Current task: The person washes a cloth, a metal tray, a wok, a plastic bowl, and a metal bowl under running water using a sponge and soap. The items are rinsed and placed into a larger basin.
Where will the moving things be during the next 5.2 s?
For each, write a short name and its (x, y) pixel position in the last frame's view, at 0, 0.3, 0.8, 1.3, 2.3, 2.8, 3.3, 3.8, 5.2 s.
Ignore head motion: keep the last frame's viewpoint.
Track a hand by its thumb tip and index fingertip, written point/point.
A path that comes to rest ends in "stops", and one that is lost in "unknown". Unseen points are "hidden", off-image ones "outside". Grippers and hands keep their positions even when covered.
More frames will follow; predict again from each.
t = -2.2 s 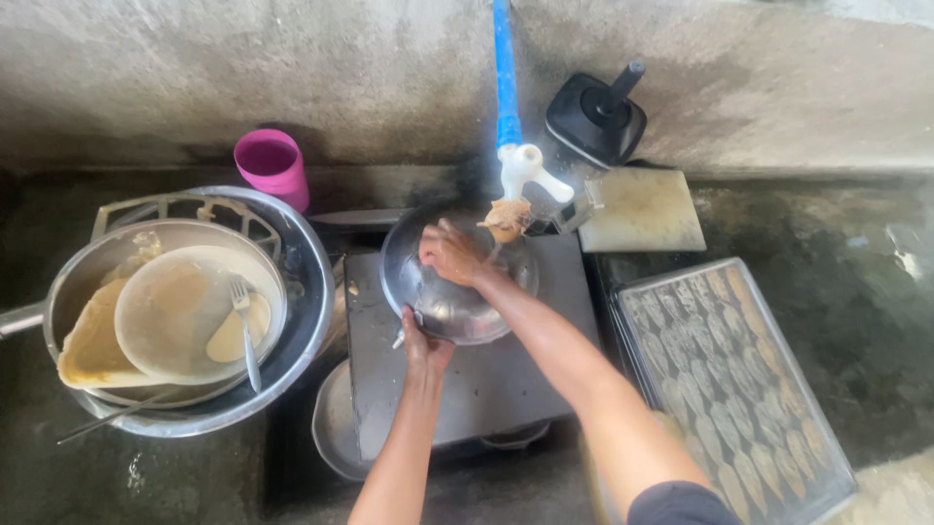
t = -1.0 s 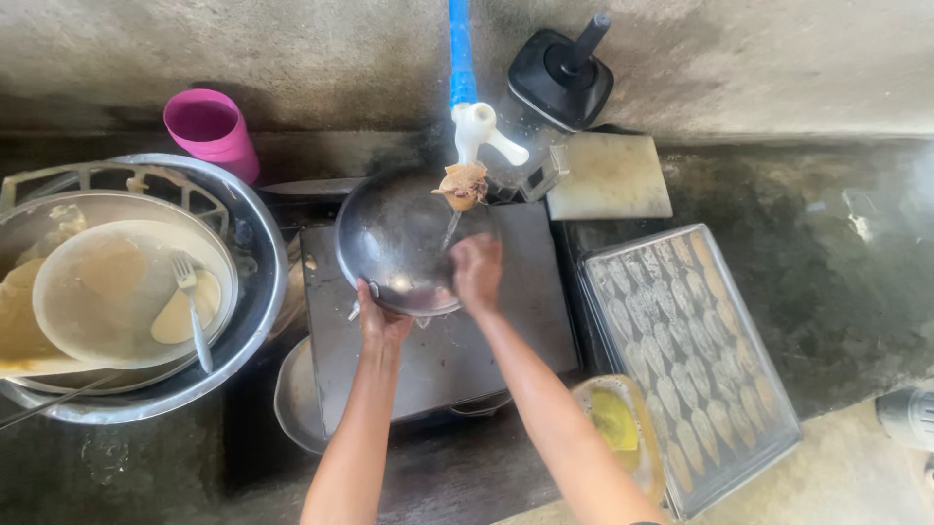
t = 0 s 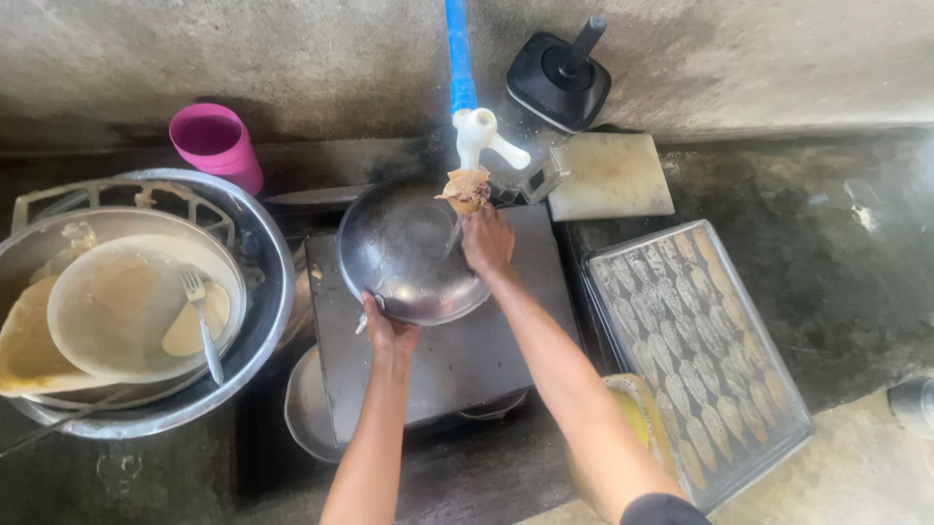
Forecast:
metal wok: (417, 251) (415, 251) (422, 248) (402, 269) (422, 300) (421, 308) (418, 305) (422, 312) (414, 310)
left hand: (363, 297)/(386, 284) (362, 296)/(384, 286) (366, 298)/(389, 283) (343, 312)/(362, 292) (343, 315)/(361, 322) (346, 319)/(365, 327) (342, 315)/(359, 321) (350, 316)/(367, 329) (339, 318)/(356, 326)
right hand: (458, 230)/(464, 226) (456, 228)/(461, 231) (383, 292)/(388, 290) (471, 254)/(473, 249) (373, 303)/(373, 305) (400, 229)/(401, 235) (487, 243)/(487, 243) (407, 256)/(413, 258) (479, 308)/(481, 313)

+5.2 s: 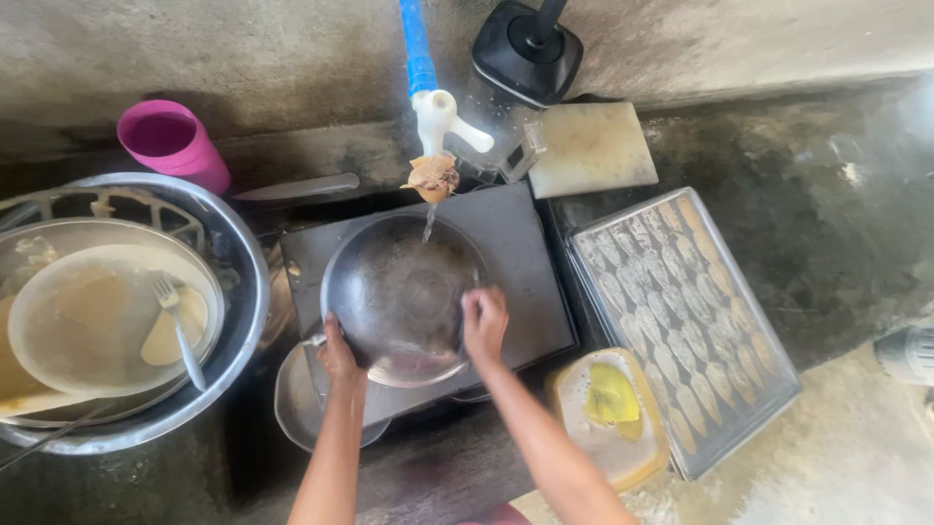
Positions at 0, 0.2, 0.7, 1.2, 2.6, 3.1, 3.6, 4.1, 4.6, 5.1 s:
metal wok: (404, 300) (410, 303) (411, 304) (401, 273) (445, 278) (436, 267) (432, 265) (325, 270) (84, 301) (105, 308)
steel wool scrubber: hidden hidden hidden hidden hidden hidden hidden (441, 269) (256, 342) (369, 334)
large steel basin of dishes: (120, 312) (120, 312) (120, 312) (120, 312) (120, 312) (120, 312) (120, 312) (120, 312) (10, 318) (276, 321)
left hand: (328, 315)/(347, 321) (332, 316)/(349, 322) (334, 310)/(351, 320) (315, 290)/(338, 288) (364, 247)/(369, 264) (355, 243)/(367, 266) (353, 244)/(366, 268) (206, 293)/(243, 325) outside outside
right hand: (466, 295)/(469, 300) (397, 225)/(398, 227) (376, 264)/(380, 267) (441, 242)/(442, 239) (391, 238)/(391, 201) (400, 245)/(404, 245) (414, 225)/(420, 229) (434, 235)/(425, 231) (221, 286)/(217, 281) (354, 312)/(365, 291)

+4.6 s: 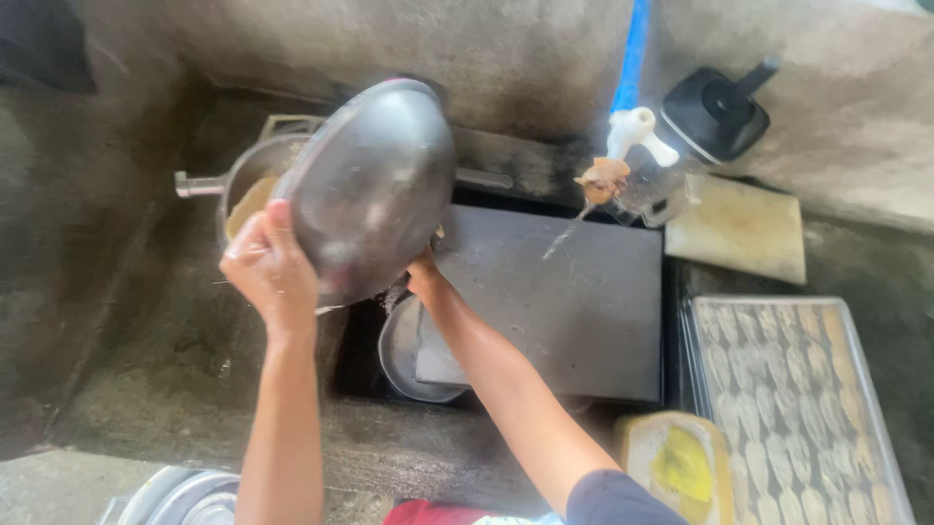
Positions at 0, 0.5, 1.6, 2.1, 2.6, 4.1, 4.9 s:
metal wok: (365, 193) (375, 202) (462, 234) (329, 297) (288, 260) stops
steel wool scrubber: (394, 292) (482, 320) (559, 325) (408, 326) (451, 325) hidden hidden
large steel basin of dishes: (277, 204) (424, 277) (555, 286) stops
metal fork: (350, 254) (350, 254) (350, 254) (350, 254) (350, 254) hidden (543, 201)
left hand: (276, 198)/(290, 248) (263, 205)/(280, 253) (374, 233)/(365, 274) (378, 350)/(368, 353) (371, 316)/(360, 280) (565, 249)/(574, 245) (554, 237)/(551, 238)
right hand: (390, 238)/(386, 234) (478, 296)/(490, 283) (568, 276)/(537, 259) (412, 287)/(387, 289) (444, 302)/(448, 291) (572, 230)/(577, 224) (517, 342)/(516, 343)

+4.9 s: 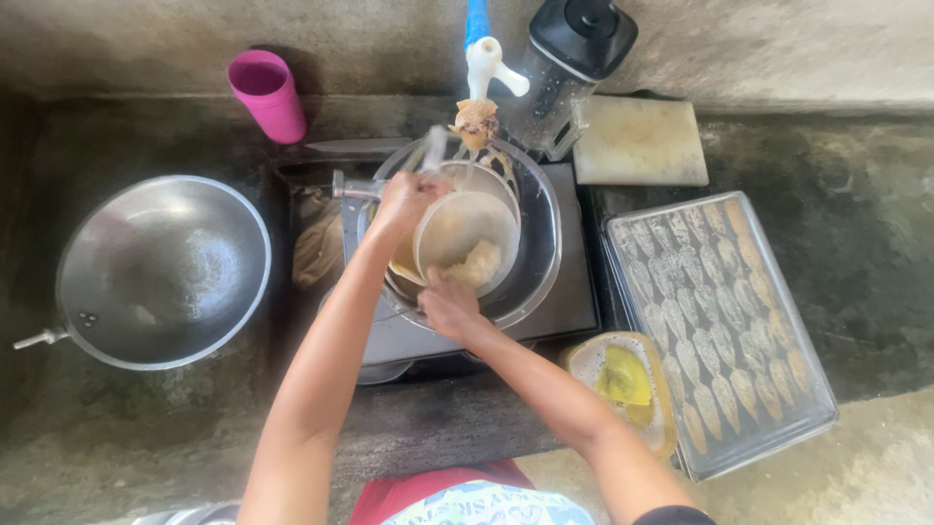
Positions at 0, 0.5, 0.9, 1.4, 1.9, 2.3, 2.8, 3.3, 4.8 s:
steel wool scrubber: hidden hidden (466, 196) (472, 234) (494, 186) (502, 235) (409, 277) (387, 295) (527, 214)
translucent plastic bowl: (467, 244) (467, 244) (467, 244) (467, 244) (467, 244) (467, 244) (467, 244) (467, 244) (463, 216)
metal fork: (433, 157) (409, 277) (446, 222) (450, 199) (463, 191) (475, 171) (295, 225) (135, 394) (162, 388)
thin metal fork: hidden (436, 210) (424, 219) (428, 207) (444, 192) hidden hidden hidden (145, 401)
left hand: (439, 193)/(439, 195) (449, 240)/(452, 236) (438, 239)/(446, 248) (449, 216)/(456, 227) (460, 203)/(459, 226) (488, 161)/(490, 168) (326, 262)/(321, 250) (195, 329)/(200, 318) (415, 233)/(410, 214)
right hand: (427, 307)/(428, 307) (453, 221)/(451, 216) (475, 180)/(484, 181) (447, 198)/(445, 194) (482, 148)/(488, 139) (498, 208)/(499, 200) (385, 252)/(385, 242) (361, 272)/(362, 260) (521, 203)/(525, 199)

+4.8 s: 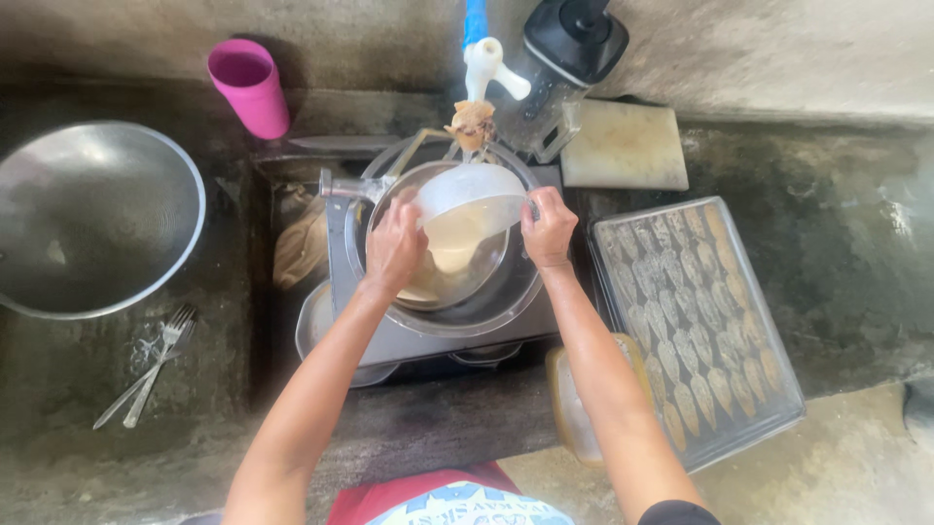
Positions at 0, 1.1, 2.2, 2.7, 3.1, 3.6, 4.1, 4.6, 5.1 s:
steel wool scrubber: (531, 213) (481, 232) (447, 265) (518, 187) hidden hidden hidden (448, 213) hidden
translucent plastic bowl: (467, 213) (458, 223) (479, 217) (489, 256) (465, 230) (469, 221) (448, 188) (451, 190) (456, 198)
left hand: (418, 230)/(414, 209) (422, 248)/(400, 204) (429, 217)/(425, 200) (456, 234)/(458, 248) (416, 199)/(419, 236) (422, 186)/(429, 200) (385, 165)/(400, 171) (381, 182)/(414, 181) (390, 184)/(414, 181)
right hand: (525, 202)/(530, 198) (463, 222)/(450, 208) (449, 295)/(442, 252) (510, 208)/(505, 182) (468, 161)/(476, 166) (453, 158)/(452, 159) (443, 211)/(434, 190) (419, 224)/(410, 204) (512, 142)/(508, 142)

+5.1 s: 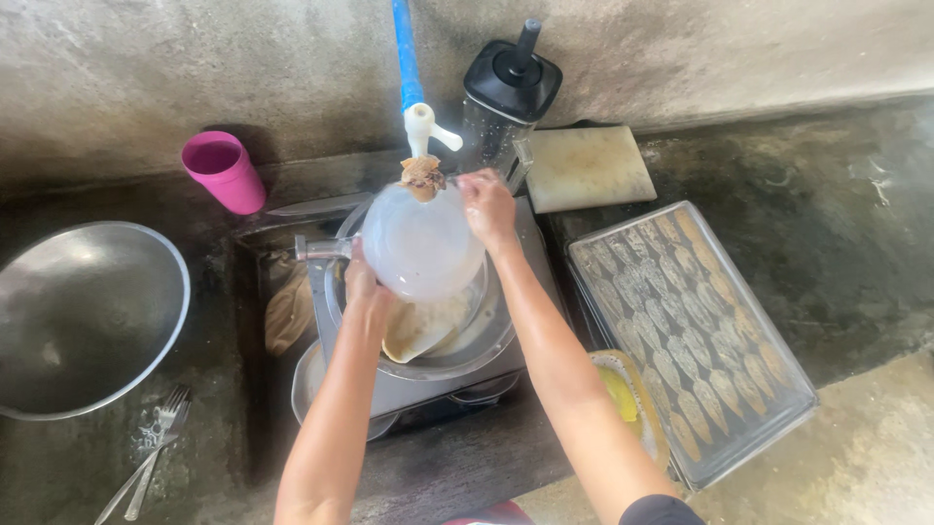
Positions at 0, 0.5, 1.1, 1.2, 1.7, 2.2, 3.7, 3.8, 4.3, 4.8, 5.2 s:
steel wool scrubber: hidden hidden (444, 278) (428, 238) (402, 256) hidden hidden (434, 278) (520, 241) (524, 277) (512, 305)
translucent plastic bowl: (423, 241) (456, 255) (466, 242) (455, 225) (428, 212) (452, 250) (466, 283) (464, 266) (473, 259) (476, 245) (445, 269)
left hand: (359, 238)/(382, 231) (402, 223)/(412, 226) (427, 239)/(412, 227) (409, 236)/(397, 226) (379, 230)/(350, 205) (400, 271)/(385, 222) (416, 293)/(412, 262) (411, 290)/(407, 261) (417, 264)/(429, 255) (419, 243)/(438, 232) (400, 268)/(408, 249)
right hand: (464, 182)/(461, 183) (499, 213)/(490, 210) (439, 290)/(436, 269) (415, 256)/(411, 234) (394, 257)/(381, 241) (398, 210)/(395, 198) (408, 255)/(421, 244) (398, 260)/(399, 250) (499, 195)/(496, 196) (516, 264)/(521, 262) (493, 309)/(499, 289)

